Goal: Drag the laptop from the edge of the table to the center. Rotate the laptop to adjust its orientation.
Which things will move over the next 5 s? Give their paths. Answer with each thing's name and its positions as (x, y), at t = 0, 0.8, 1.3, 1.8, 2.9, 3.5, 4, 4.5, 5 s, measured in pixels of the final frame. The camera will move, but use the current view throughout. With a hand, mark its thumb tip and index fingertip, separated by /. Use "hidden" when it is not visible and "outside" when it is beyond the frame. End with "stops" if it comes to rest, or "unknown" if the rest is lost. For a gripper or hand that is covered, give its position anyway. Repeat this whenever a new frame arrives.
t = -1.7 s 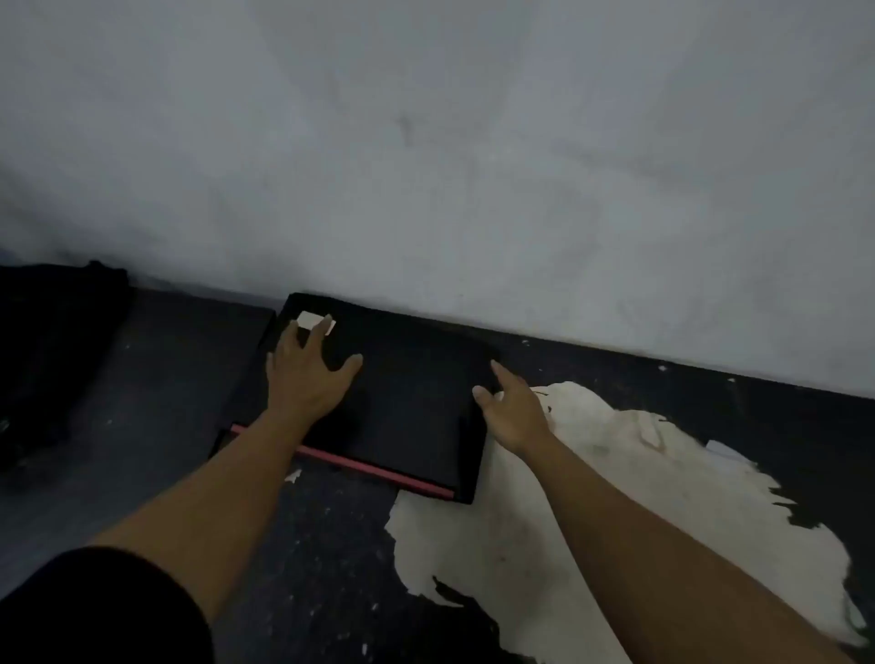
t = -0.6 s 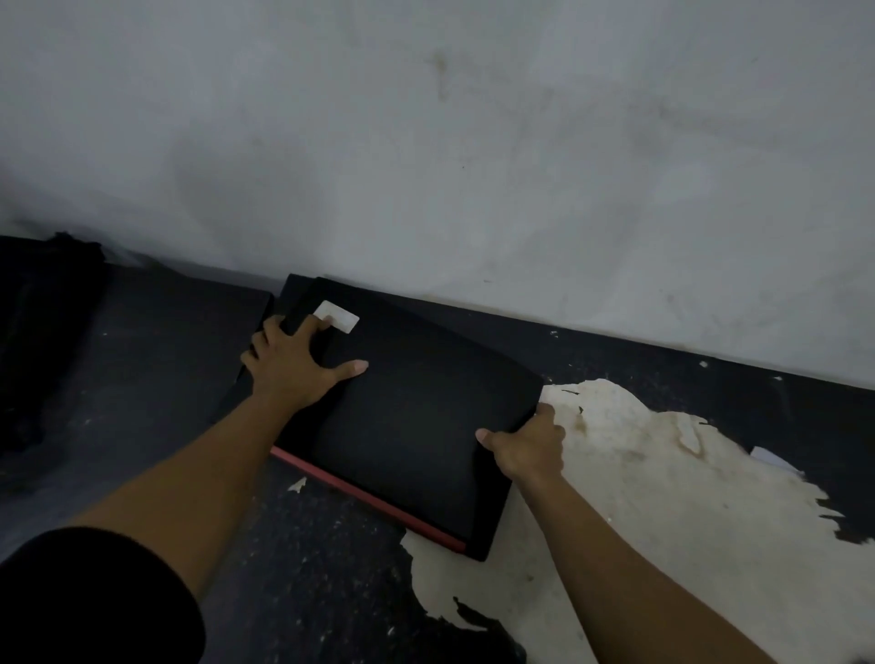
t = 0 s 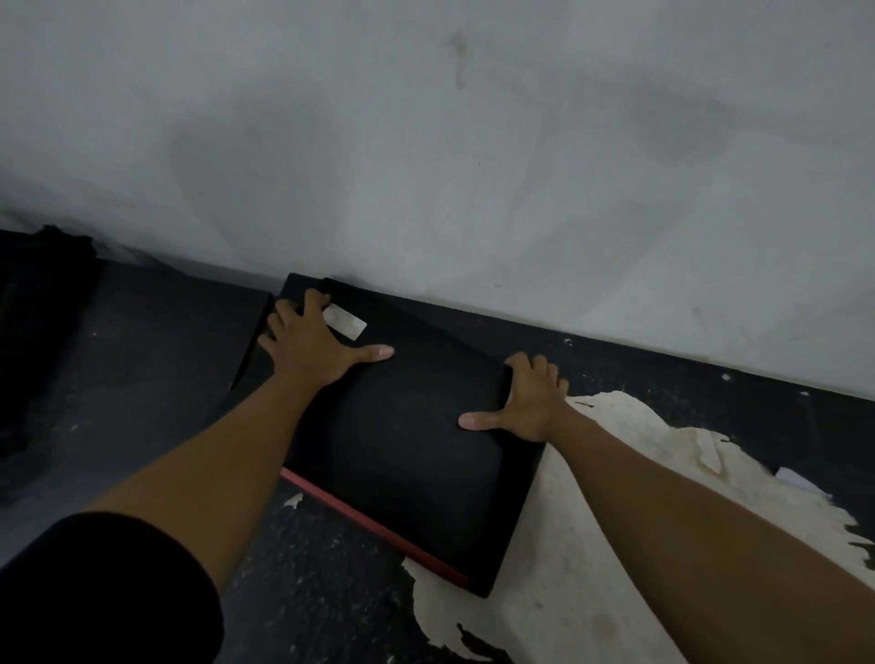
black laptop with red strip: (406, 427) (427, 448) (433, 449) (444, 468) (537, 489) (592, 523) (595, 523) (616, 523) (662, 549)
left hand: (396, 348)/(327, 302) (417, 327)/(362, 296) (437, 323)/(382, 288) (413, 320)/(385, 325) (498, 329)/(464, 336) (517, 368)/(507, 400) (567, 352)/(546, 383) (604, 386)/(571, 420) (591, 453)/(550, 486)
right hand: (458, 422)/(502, 369) (477, 461)/(535, 414) (457, 344)/(471, 370) (501, 369)/(530, 421) (588, 318)/(586, 368) (684, 370)/(677, 398) (588, 324)/(590, 343) (656, 329)/(684, 383) (758, 367)/(748, 426)

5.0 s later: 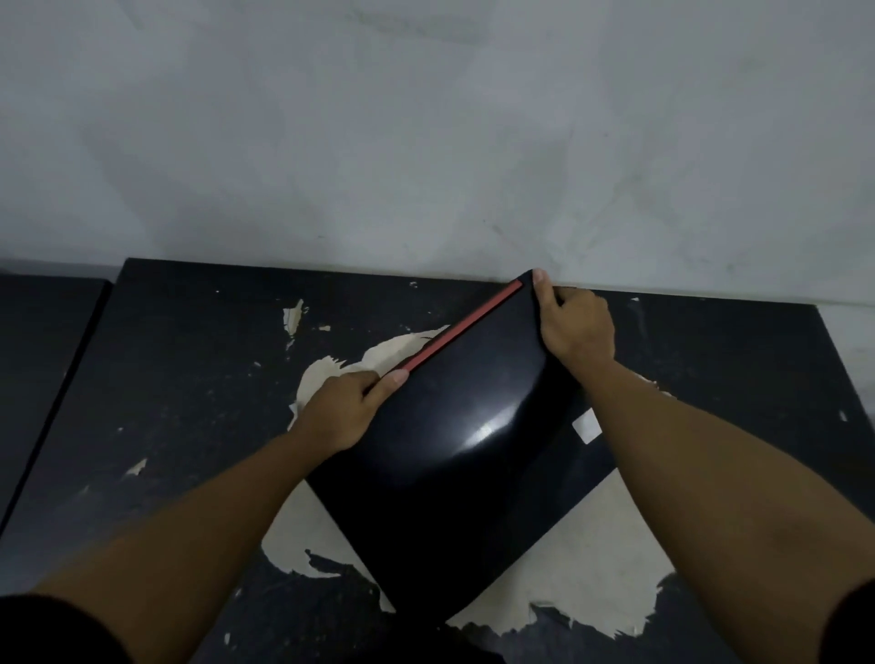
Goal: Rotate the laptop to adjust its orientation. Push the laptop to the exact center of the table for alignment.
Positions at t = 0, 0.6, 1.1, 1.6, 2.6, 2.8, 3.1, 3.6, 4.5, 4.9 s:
black laptop with red strip: (465, 441) (500, 465) (479, 469) (480, 481) (438, 503) (436, 563) (441, 657) (438, 636) (438, 601) (437, 601)
left hand: (401, 370)/(382, 411) (382, 420)/(369, 431) (379, 408)/(335, 381) (386, 448)/(362, 394) (350, 496)/(318, 437) (337, 565)/(305, 498) outside/(293, 593) (346, 645)/(314, 572) (349, 612)/(314, 543) (350, 610)/(314, 544)
right hand: (541, 269)/(554, 326) (619, 323)/(614, 381) (593, 406)/(611, 391) (576, 429)/(592, 384) (547, 476)/(562, 428) (560, 544)/(576, 486) (575, 656)/(593, 583) (563, 632)/(579, 569) (564, 581)/(575, 522) (565, 584)/(578, 527)

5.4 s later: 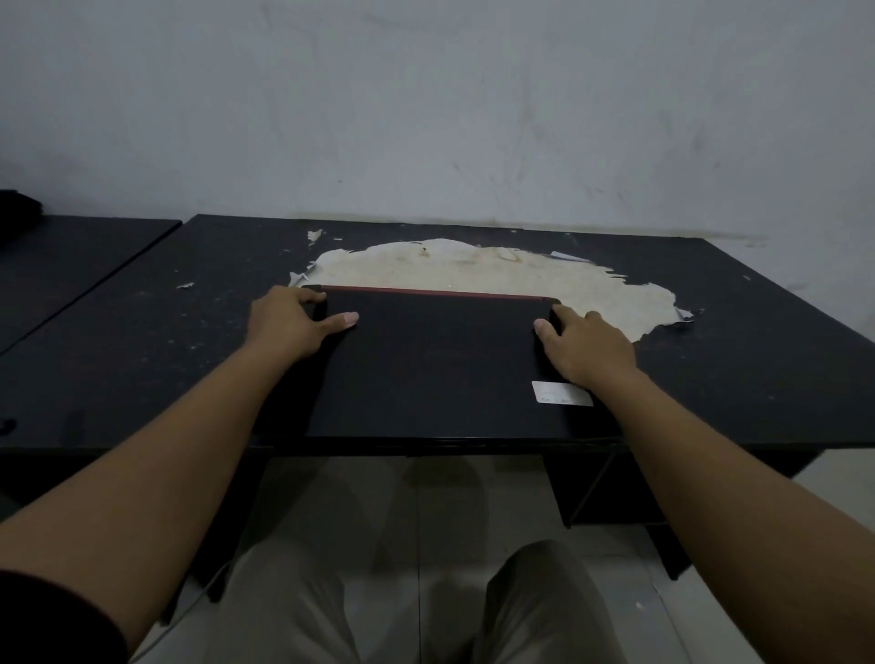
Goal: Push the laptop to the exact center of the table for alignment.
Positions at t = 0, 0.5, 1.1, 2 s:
left hand: (360, 312)/(324, 295) (360, 312)/(323, 301) (344, 480)/(344, 364) (346, 456)/(341, 366)
right hand: (540, 315)/(559, 304) (514, 350)/(542, 327) (505, 392)/(532, 342) (539, 458)/(553, 380)

